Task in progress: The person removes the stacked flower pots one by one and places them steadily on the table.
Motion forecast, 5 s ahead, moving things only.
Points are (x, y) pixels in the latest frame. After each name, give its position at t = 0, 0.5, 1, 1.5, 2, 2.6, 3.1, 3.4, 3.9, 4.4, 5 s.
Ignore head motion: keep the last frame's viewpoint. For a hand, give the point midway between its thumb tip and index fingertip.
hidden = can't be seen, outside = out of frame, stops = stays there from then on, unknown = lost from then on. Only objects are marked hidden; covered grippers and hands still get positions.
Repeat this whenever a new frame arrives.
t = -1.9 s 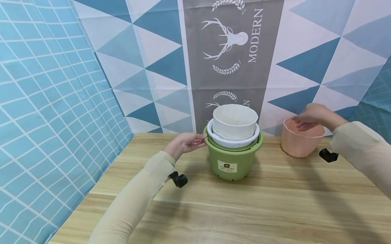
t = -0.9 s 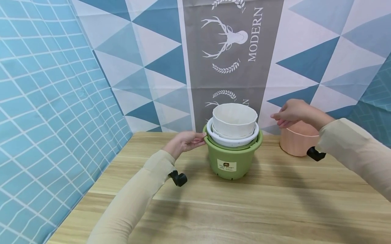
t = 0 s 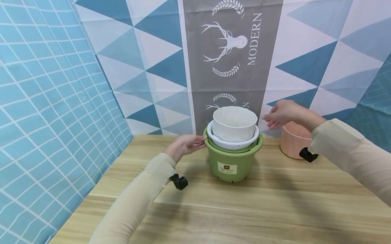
right hand: (263, 120) (256, 119) (253, 120) (250, 120) (249, 121) (252, 121) (253, 119) (253, 119) (252, 119) (253, 120) (255, 117)

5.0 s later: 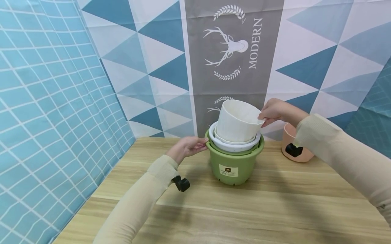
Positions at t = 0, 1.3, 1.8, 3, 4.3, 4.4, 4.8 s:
white faceted flower pot: (240, 121) (245, 118) (249, 114) (259, 112) (274, 111) (274, 111) (278, 122)
right hand: (256, 120) (262, 117) (267, 119) (278, 115) unknown

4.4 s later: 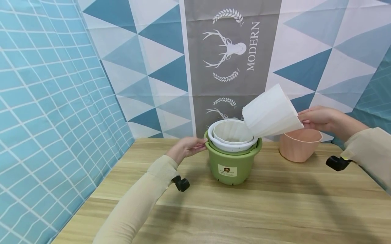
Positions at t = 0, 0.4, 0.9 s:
white faceted flower pot: (272, 112) (276, 122) (282, 126)
right hand: (287, 120) (294, 126) (301, 129)

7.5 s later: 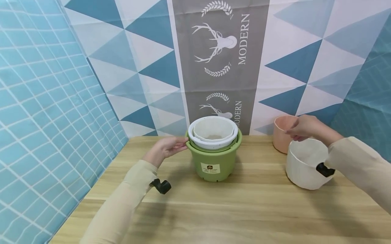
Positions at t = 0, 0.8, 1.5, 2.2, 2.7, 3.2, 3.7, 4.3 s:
white faceted flower pot: (213, 129) (213, 129) (213, 129) (213, 129) (194, 130) (182, 131) (176, 132) (177, 129)
left hand: (185, 141) (175, 141) (168, 141) (163, 142) (158, 143) (151, 144) stops

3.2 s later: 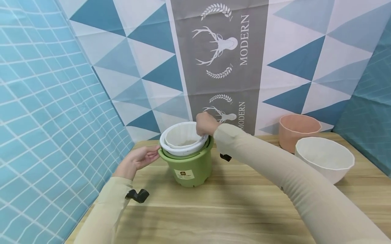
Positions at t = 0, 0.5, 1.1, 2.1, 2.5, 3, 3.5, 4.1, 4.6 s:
white faceted flower pot: (184, 136) (179, 137) (179, 134) (182, 127) (182, 127) (186, 125) (185, 124) (189, 121) (184, 121)

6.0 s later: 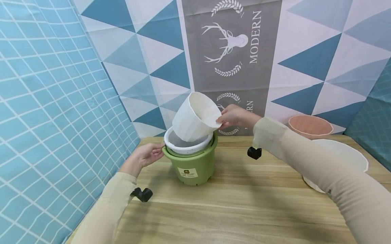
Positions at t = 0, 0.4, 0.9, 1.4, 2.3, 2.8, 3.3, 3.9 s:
white faceted flower pot: (196, 118) (198, 116) (200, 115) (202, 113) (207, 113) (213, 111) (218, 111) (224, 109)
right hand: (213, 123) (215, 122) (217, 121) (219, 120) (223, 120) (228, 120) (233, 119) (240, 115)

